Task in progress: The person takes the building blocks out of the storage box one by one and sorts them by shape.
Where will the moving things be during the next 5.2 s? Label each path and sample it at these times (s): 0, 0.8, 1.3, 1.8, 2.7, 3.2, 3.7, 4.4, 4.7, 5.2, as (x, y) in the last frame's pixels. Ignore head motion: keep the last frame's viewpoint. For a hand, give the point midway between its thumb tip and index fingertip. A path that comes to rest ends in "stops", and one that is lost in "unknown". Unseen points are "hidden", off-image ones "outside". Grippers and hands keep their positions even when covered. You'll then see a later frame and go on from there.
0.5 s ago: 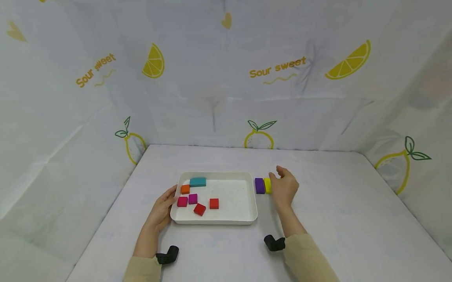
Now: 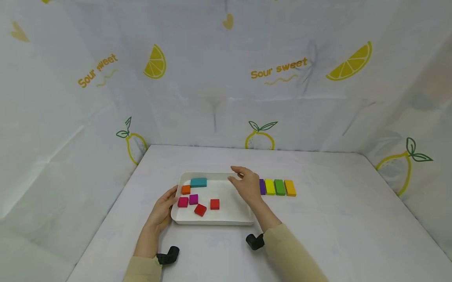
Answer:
teal rectangular block: (198, 183) (198, 183) (198, 183) (198, 183) (198, 186) (198, 187) (199, 186) (219, 170) (239, 161) (284, 165)
right hand: (235, 173) (212, 183) (208, 184) (208, 187) (206, 185) (206, 185) (208, 185) (228, 170) (249, 162) (294, 168)

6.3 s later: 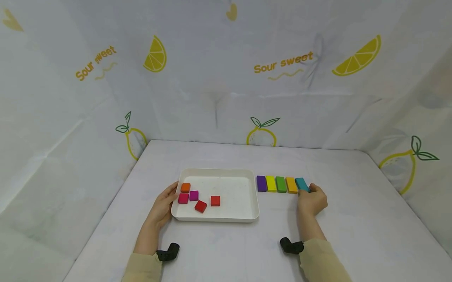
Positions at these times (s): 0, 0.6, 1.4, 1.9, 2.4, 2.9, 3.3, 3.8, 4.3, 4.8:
right hand: (315, 190) (315, 190) (315, 189) (313, 182) (269, 172) (231, 186) (223, 195) (220, 199) stops

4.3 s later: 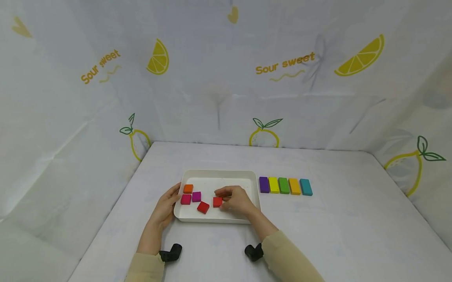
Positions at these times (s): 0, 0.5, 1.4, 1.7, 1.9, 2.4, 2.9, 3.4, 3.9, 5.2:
red square block: (218, 202) (218, 202) (250, 177) (263, 175) (270, 178) (267, 194) (266, 200) stops
right hand: (222, 202) (223, 202) (256, 176) (269, 174) (276, 177) (273, 193) (271, 199) (271, 199) (271, 199) (261, 184)

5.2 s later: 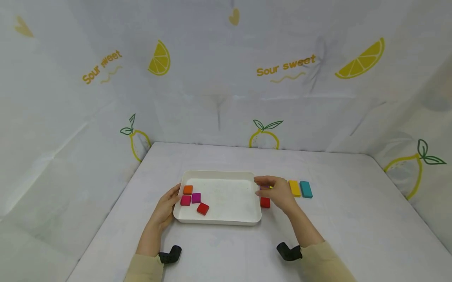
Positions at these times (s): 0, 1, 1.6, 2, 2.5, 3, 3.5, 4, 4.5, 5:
dark red square block: (203, 208) (203, 208) (203, 208) (202, 208) (202, 208) (203, 208) (205, 207) (221, 193) (247, 185) (271, 187)
right hand: (261, 186) (214, 205) (206, 210) (209, 209) (208, 208) (208, 207) (211, 207) (227, 193) (253, 184) (278, 187)

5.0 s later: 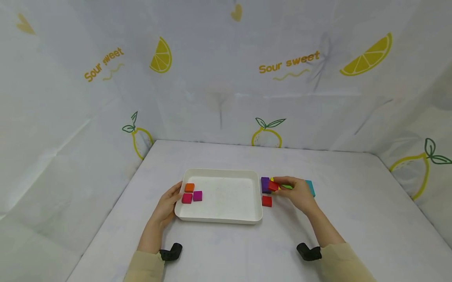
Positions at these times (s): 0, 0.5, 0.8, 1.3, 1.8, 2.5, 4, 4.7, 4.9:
dark red square block: (273, 186) (280, 196) (280, 200) stops
right hand: (280, 186) (285, 196) (285, 200) (284, 202) (284, 203) (284, 202) (220, 194) (206, 194) (204, 195)

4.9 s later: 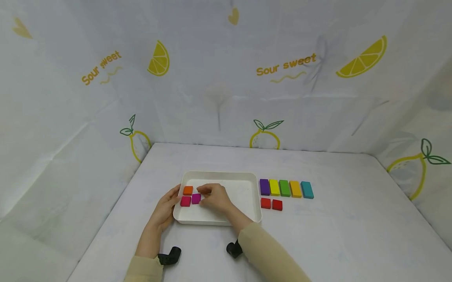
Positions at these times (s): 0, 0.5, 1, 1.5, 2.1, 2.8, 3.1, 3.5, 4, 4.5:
magenta square block: (196, 199) (196, 199) (197, 198) (210, 189) (244, 177) (279, 185) (286, 194) (290, 202) (289, 206) (289, 206)
right hand: (203, 197) (202, 199) (203, 197) (217, 189) (251, 177) (287, 184) (294, 192) (296, 201) (295, 205) (295, 206)

